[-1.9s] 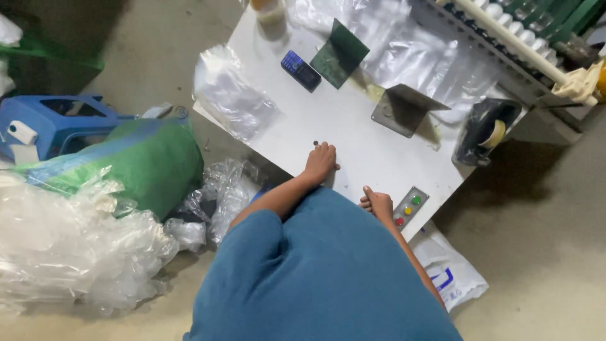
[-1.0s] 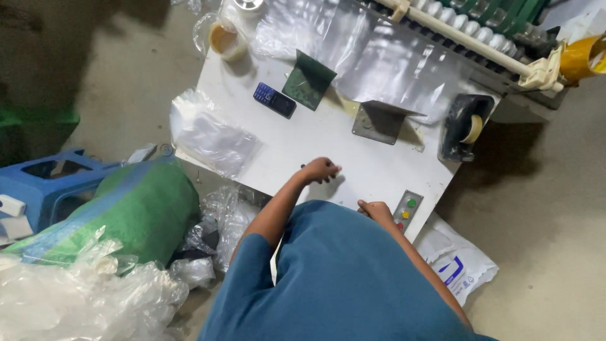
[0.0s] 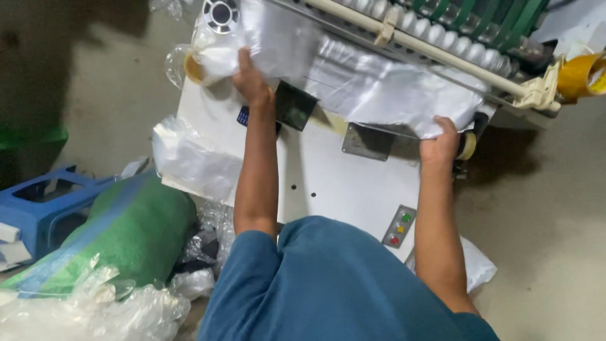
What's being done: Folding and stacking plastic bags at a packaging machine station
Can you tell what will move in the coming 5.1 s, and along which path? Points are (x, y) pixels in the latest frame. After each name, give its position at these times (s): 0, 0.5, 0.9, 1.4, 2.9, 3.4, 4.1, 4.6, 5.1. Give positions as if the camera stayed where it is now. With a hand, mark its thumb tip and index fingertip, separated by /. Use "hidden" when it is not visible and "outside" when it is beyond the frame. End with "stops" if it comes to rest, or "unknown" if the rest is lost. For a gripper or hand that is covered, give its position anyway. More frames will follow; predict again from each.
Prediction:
stack of clear plastic bags: (265, 43) (335, 176) (333, 162) stops
stack of clear plastic bags: (398, 95) (479, 173) (377, 272) (379, 254) (374, 212) (377, 216) (387, 221) (386, 214) (339, 208)
single clear plastic bag: hidden hidden hidden hidden (203, 156) (212, 163) (222, 158) (225, 159) (280, 198)
left hand: (250, 47)/(245, 52) (328, 165)/(323, 155) (350, 246)/(342, 209) (359, 260)/(351, 231) (246, 169)/(238, 173) (254, 171)/(244, 170) (245, 165)/(243, 168) (255, 163)/(250, 161) (322, 174)/(318, 181)
right hand: (437, 118)/(446, 116) (483, 182)/(505, 152) (398, 285)/(396, 272) (382, 245)/(371, 241) (370, 219)/(382, 202) (368, 216)/(386, 203) (372, 219)/(390, 211) (374, 216)/(387, 210) (338, 213)/(349, 200)

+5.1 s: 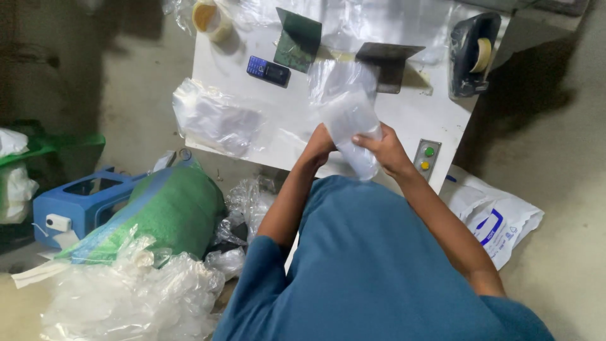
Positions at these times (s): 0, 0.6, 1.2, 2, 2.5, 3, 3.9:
stack of clear plastic bags: (339, 81) (339, 81) (339, 81) (378, 165) (381, 167) (377, 143) (373, 141)
stack of clear plastic bags: (353, 131) (363, 156) (395, 164) hidden hidden (361, 177) hidden
single clear plastic bag: (295, 137) (360, 153) (401, 163) hidden hidden hidden hidden
left hand: (333, 108)/(330, 118) (382, 139)/(382, 134) (389, 135)/(387, 132) (349, 171)/(341, 177) (373, 172)/(360, 161) (372, 126)/(367, 130) (360, 151)/(361, 128)
right hand: (354, 137)/(363, 125) (364, 153)/(370, 152) (402, 155)/(397, 153) (390, 160)/(387, 145) (395, 165)/(381, 169) (377, 150)/(387, 137) (384, 142)/(396, 125)

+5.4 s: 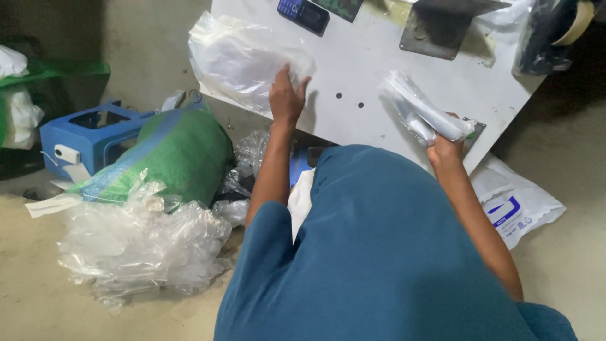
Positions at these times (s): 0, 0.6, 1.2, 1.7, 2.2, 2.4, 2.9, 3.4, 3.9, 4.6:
stack of clear plastic bags: (426, 112) (408, 109) (383, 106) (418, 120) (410, 89) (416, 93) (395, 113) (395, 121) (390, 130) (396, 132)
single clear plastic bag: (260, 62) (275, 65) (350, 93) (363, 112) (405, 88) (416, 93) (395, 113) (395, 121) (390, 130) (396, 132)
left hand: (306, 76)/(289, 71) (325, 61)/(320, 63) (373, 85)/(369, 83) (399, 72)/(398, 77) (457, 105)/(451, 103) (471, 110)/(467, 109) (408, 103)/(413, 94) (400, 107)/(403, 101) (389, 110)/(389, 104) (397, 112)/(390, 106)
right hand: (444, 114)/(447, 117) (436, 110)/(440, 116) (440, 107)/(445, 110) (437, 115)/(437, 119) (440, 107)/(438, 113) (451, 97)/(445, 99) (416, 105)/(425, 90) (399, 123)/(417, 101) (400, 117)/(406, 115) (436, 108)/(442, 98)

